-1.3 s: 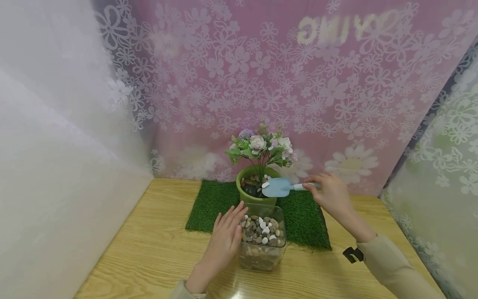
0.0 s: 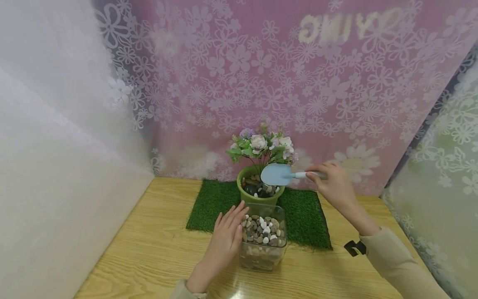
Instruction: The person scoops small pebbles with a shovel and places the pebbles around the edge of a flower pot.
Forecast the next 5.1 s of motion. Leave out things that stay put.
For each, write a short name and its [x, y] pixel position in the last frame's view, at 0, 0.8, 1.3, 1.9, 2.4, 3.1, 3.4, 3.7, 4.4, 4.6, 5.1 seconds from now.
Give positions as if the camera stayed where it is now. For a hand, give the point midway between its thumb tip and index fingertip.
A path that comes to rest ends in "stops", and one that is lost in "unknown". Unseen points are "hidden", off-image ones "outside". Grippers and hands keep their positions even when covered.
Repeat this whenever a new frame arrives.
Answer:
light blue toy shovel: [283, 175] [282, 198] [271, 225] [265, 231] [266, 228] [267, 225] [271, 223] [281, 208] [285, 188] [281, 187] [275, 184]
tan pebble: hidden hidden hidden hidden hidden [245, 230] [251, 226] [261, 210] [266, 187] [263, 188] hidden
right hand: [310, 173] [313, 194] [296, 216] [288, 223] [292, 219] [292, 218] [298, 215] [311, 204] [313, 185] [306, 183] [297, 180]

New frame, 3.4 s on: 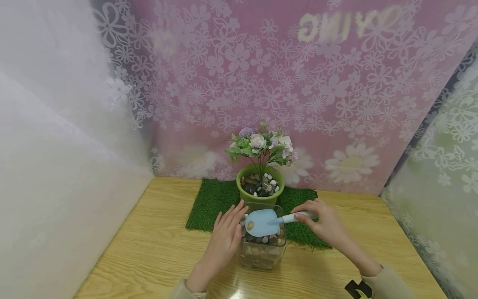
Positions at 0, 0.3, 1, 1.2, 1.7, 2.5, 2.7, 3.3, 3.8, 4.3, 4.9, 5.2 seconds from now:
light blue toy shovel: [270, 222] [280, 207] [284, 187] [280, 186] [274, 183] [287, 178] [289, 184] [277, 209] [270, 218] [265, 222] stops
tan pebble: [250, 225] [260, 209] [265, 187] [262, 187] hidden hidden hidden hidden hidden hidden hidden hidden
right hand: [298, 214] [310, 203] [312, 185] [305, 183] [296, 179] [317, 179] [319, 182] [303, 201] [290, 211] [287, 216] stops

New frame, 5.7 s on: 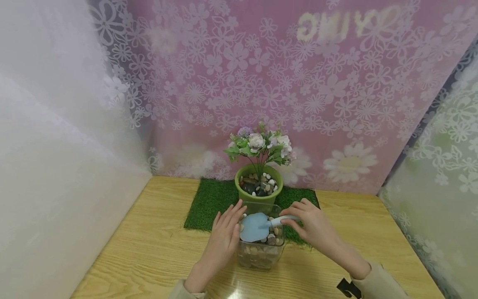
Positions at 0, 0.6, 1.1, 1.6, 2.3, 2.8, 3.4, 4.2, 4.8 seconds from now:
light blue toy shovel: [262, 225] [272, 217] [281, 199] [285, 185] [287, 182] [282, 193] [271, 213] [263, 222] [263, 222]
cream pebble: hidden [250, 218] [259, 197] [265, 183] hidden hidden hidden hidden hidden
right hand: [286, 219] [301, 211] [312, 198] [312, 184] [312, 179] [313, 189] [298, 208] [284, 216] [285, 218]

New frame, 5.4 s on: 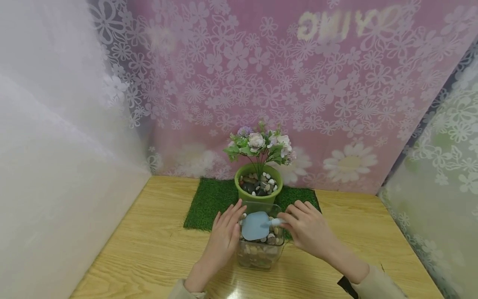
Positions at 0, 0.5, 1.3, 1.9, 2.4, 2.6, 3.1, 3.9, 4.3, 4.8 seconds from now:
light blue toy shovel: [262, 224] [262, 220] [264, 219] [281, 202] [289, 190] [288, 189] [289, 185] [276, 209] [269, 221] [265, 224]
olive brown pebble: hidden hidden [243, 218] [260, 199] [270, 188] [267, 188] hidden hidden hidden hidden
right hand: [284, 219] [283, 214] [287, 215] [309, 202] [314, 188] [311, 185] [315, 185] [299, 200] [288, 210] [285, 214]

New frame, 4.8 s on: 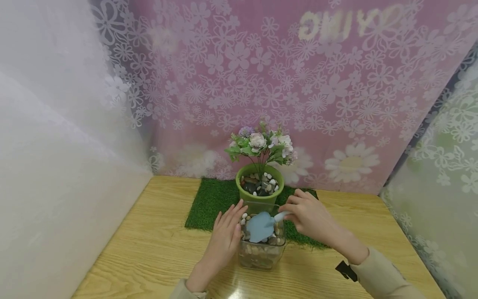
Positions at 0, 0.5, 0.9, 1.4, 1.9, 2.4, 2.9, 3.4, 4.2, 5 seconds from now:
light blue toy shovel: [267, 224] [265, 224] [262, 227] [271, 221] [272, 221] [264, 224] [263, 227] [265, 226] [281, 209] [290, 184]
scoop of grey-brown pebbles: hidden hidden hidden hidden hidden hidden hidden [245, 234] [263, 212] [274, 185]
right hand: [286, 214] [287, 216] [285, 219] [297, 216] [295, 213] [285, 215] [283, 219] [288, 219] [309, 206] [314, 183]

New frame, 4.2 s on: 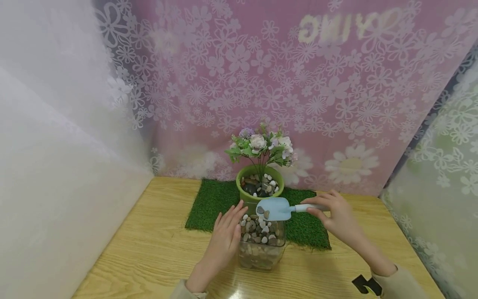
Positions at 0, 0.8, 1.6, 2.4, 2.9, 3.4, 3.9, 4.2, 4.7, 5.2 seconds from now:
light blue toy shovel: [281, 209] [290, 184] [290, 183] [291, 182] [279, 202] [279, 215] [274, 220] [272, 220] [264, 229] [266, 225]
scoop of grey-brown pebbles: [263, 213] [274, 186] hidden hidden hidden hidden hidden hidden hidden hidden
scoop of white pebbles: hidden hidden hidden hidden hidden hidden hidden [257, 226] [245, 234] [245, 228]
right hand: [309, 207] [314, 183] [311, 180] [318, 183] [307, 198] [300, 207] [294, 211] [291, 212] [284, 222] [288, 218]

